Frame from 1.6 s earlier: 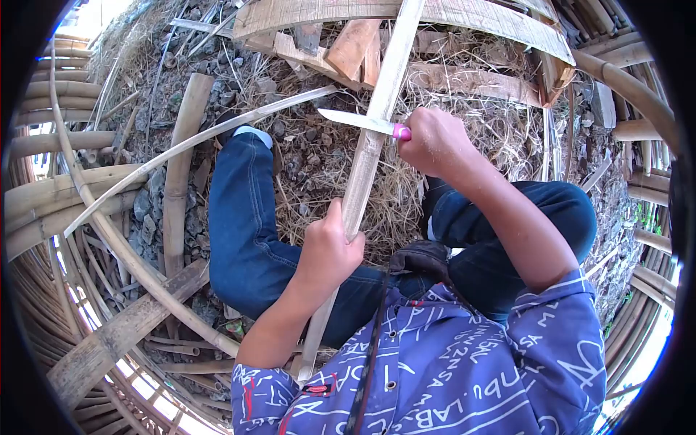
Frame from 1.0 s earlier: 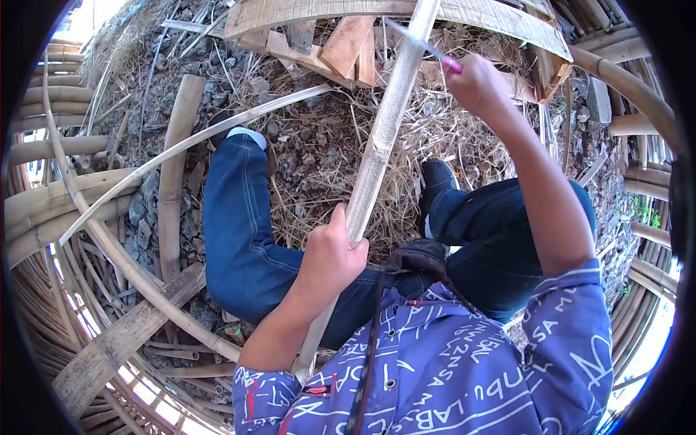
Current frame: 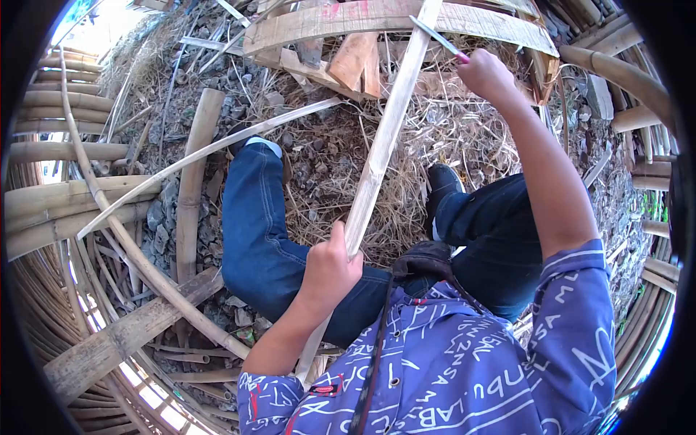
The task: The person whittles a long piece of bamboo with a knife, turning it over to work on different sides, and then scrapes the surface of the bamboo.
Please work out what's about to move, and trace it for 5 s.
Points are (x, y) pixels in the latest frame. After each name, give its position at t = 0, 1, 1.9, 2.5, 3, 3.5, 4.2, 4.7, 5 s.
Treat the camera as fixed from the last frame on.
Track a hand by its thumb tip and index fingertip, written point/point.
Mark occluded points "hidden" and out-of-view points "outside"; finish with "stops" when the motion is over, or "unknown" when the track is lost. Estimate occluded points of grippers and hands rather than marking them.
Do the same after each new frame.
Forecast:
pink-handled knife: (446, 45) (376, 168) (375, 165) (376, 134) (459, 37) (390, 134) (390, 189) (468, 69) (399, 164)
long split bamboo strip: (370, 185) (377, 162) (380, 173) (369, 188) (375, 192) (384, 202) (381, 198) (377, 210) (382, 202)
left hand: (354, 249)/(344, 230) (354, 276)/(342, 263) (361, 277)/(348, 270) (359, 275)/(347, 270) (357, 289)/(347, 281) (366, 281)/(356, 283) (364, 280)/(355, 278) (364, 285)/(354, 283) (375, 273)/(357, 281)
right hand: (462, 59)/(472, 67) (399, 166)/(414, 169) (405, 167)/(420, 168) (403, 130)/(416, 134) (473, 47)/(486, 58) (415, 139)/(428, 145) (415, 190)/(429, 193) (477, 78)/(489, 85) (416, 176)/(434, 176)

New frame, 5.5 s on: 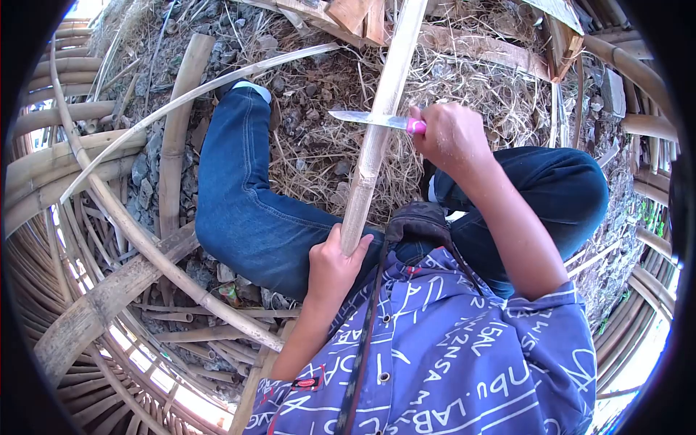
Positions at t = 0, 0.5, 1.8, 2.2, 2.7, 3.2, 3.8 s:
pink-handled knife: (391, 122) (424, 79) (440, 8) outside outside (443, 18) (463, 8)
long split bamboo strip: (372, 152) (388, 153) (383, 141) (382, 140) (382, 145) (372, 174) (365, 176)
left hand: (371, 233)/(351, 236) (369, 235)/(353, 239) (358, 248)/(348, 243) (358, 248)/(349, 244) (357, 256)/(347, 256) (350, 291)/(339, 289) (342, 306)/(332, 301)
right hand: (413, 115)/(432, 131) (449, 82)/(462, 89) (464, 15)/(479, 24) (470, 6)/(481, 16) (471, 4)/(484, 14) (465, 23)/(478, 32) (482, 11)/(498, 26)

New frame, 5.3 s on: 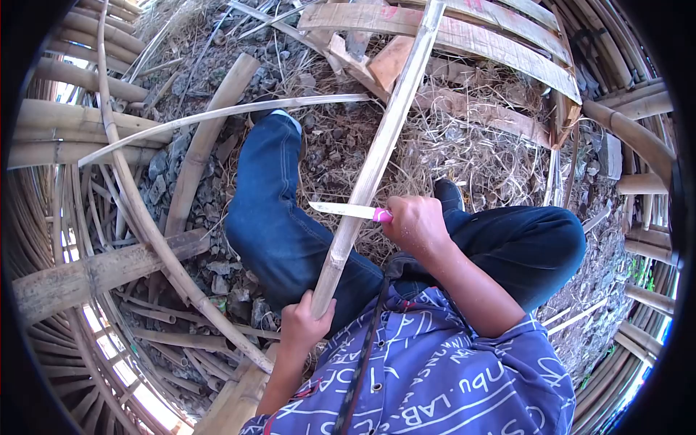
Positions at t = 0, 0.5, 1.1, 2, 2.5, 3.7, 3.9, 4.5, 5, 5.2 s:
pink-handled knife: (361, 212) (382, 188) (415, 135) (417, 125) (376, 173) (406, 173) (403, 172) (382, 183) (449, 104) (450, 98)
long split bamboo strip: (361, 196) (378, 186) (386, 189) (383, 187) (372, 193) (366, 199) (387, 198) (378, 193) (374, 204) (373, 197)
left hand: (333, 299)/(317, 301) (344, 293)/(332, 295) (356, 283)/(347, 281) (357, 281)/(350, 276) (357, 276)/(348, 274) (350, 290)/(342, 278) (355, 287)/(348, 284) (347, 274)/(340, 295) (344, 280)/(337, 301) (343, 276)/(343, 292)
right hand: (385, 211)/(397, 214) (405, 191)/(414, 199) (428, 144)/(439, 155) (434, 133)/(445, 142) (400, 180)/(407, 187) (414, 185)/(416, 192) (424, 183)/(429, 189) (412, 184)/(418, 190) (462, 116)/(472, 126) (467, 111)/(474, 120)

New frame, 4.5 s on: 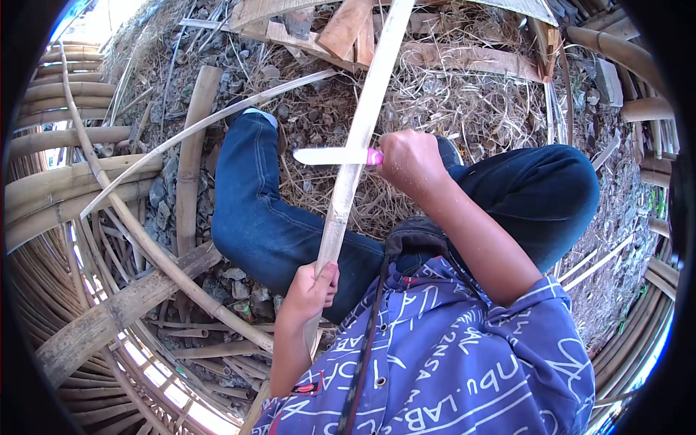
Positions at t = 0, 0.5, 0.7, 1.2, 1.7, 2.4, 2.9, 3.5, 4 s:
pink-handled knife: (351, 157) (406, 54) (402, 48) (341, 148) (394, 31) (402, 63) (453, 50) (457, 52) (410, 97)
long split bamboo strip: (350, 169) (348, 181) (345, 173) (336, 174) (340, 178) (338, 188) (368, 165) (369, 140) (354, 135)
left hand: (334, 260)/(333, 282) (333, 266)/(331, 288) (331, 263)/(336, 279) (329, 259)/(329, 285) (333, 267)/(330, 292) (327, 298)/(327, 317) (334, 269)/(323, 275) (329, 217)/(314, 216) (321, 217)/(308, 218)
right hand: (384, 151)/(392, 155) (423, 63)/(439, 72) (425, 57)/(437, 64) (372, 140)/(385, 147) (416, 43)/(427, 47) (401, 77)/(384, 100) (416, 75)/(420, 91) (439, 64)/(431, 88) (431, 99)/(413, 145)

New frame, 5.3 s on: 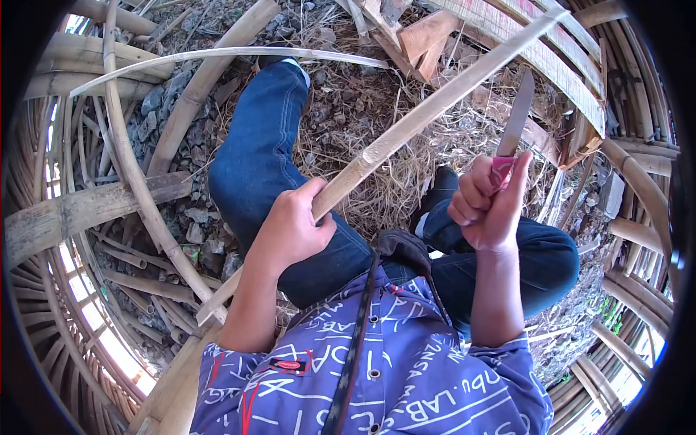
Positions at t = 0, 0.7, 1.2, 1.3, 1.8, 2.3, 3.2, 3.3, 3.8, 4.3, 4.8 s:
pink-handled knife: (510, 139) (454, 146) (442, 175) (439, 187) (468, 147) (431, 169) (376, 157) (413, 132) (454, 159) (370, 158) (373, 156)
long split bamboo strip: (391, 140) (408, 140) (401, 135) (359, 114) (399, 134) (396, 134) (380, 146) (379, 145) (379, 142) (390, 148) (386, 149)
left hand: (328, 210)/(325, 195) (344, 212)/(341, 191) (347, 195)/(342, 187) (333, 180)/(325, 177) (352, 201)/(334, 200) (364, 201)/(333, 199) (362, 197)/(335, 196) (359, 199)/(332, 201) (355, 198)/(326, 207) (365, 201)/(337, 203) (365, 199)/(337, 201)
right hand: (524, 147)/(493, 190) (417, 163)/(418, 153) (399, 212)/(426, 189) (396, 225)/(426, 202) (463, 190)/(464, 171) (419, 178)/(418, 187) (380, 170)/(406, 173) (419, 146)/(434, 152) (451, 158)/(440, 184) (377, 174)/(397, 183) (378, 170)/(406, 176)

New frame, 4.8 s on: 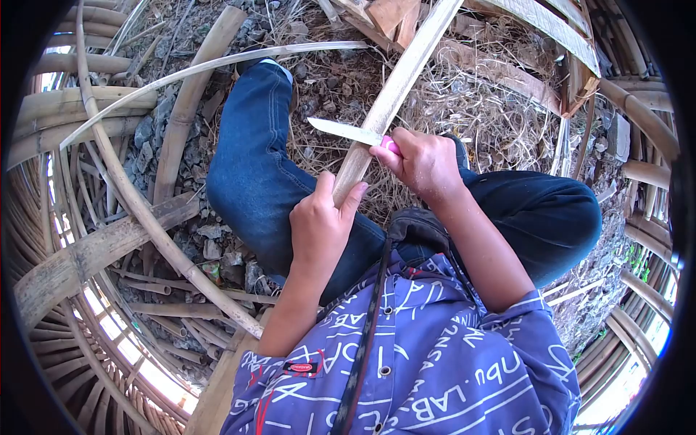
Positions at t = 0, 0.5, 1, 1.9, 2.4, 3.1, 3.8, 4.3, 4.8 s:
pink-handled knife: (363, 136) (435, 70) (371, 134) (392, 71) (394, 88) (413, 99) (472, 91) (371, 169) (429, 133)
long split bamboo strip: (375, 126) (355, 129) (375, 116) (382, 106) (376, 97) (385, 118) (414, 140) (374, 150) (382, 149)
left hand: (363, 182)/(335, 190) (346, 188)/(322, 200) (358, 185)/(332, 193) (354, 193)/(330, 197) (349, 195)/(340, 204) (341, 234)/(333, 254) (327, 257)/(311, 245) (313, 227)/(280, 183) (375, 179)/(371, 172)
right hand: (371, 149)/(402, 150) (442, 86)/(445, 106) (383, 152)/(401, 163) (404, 84)/(422, 93) (408, 102)/(419, 111) (416, 117)/(426, 132) (448, 106)/(441, 119) (359, 177)/(357, 183) (424, 143)/(409, 160)

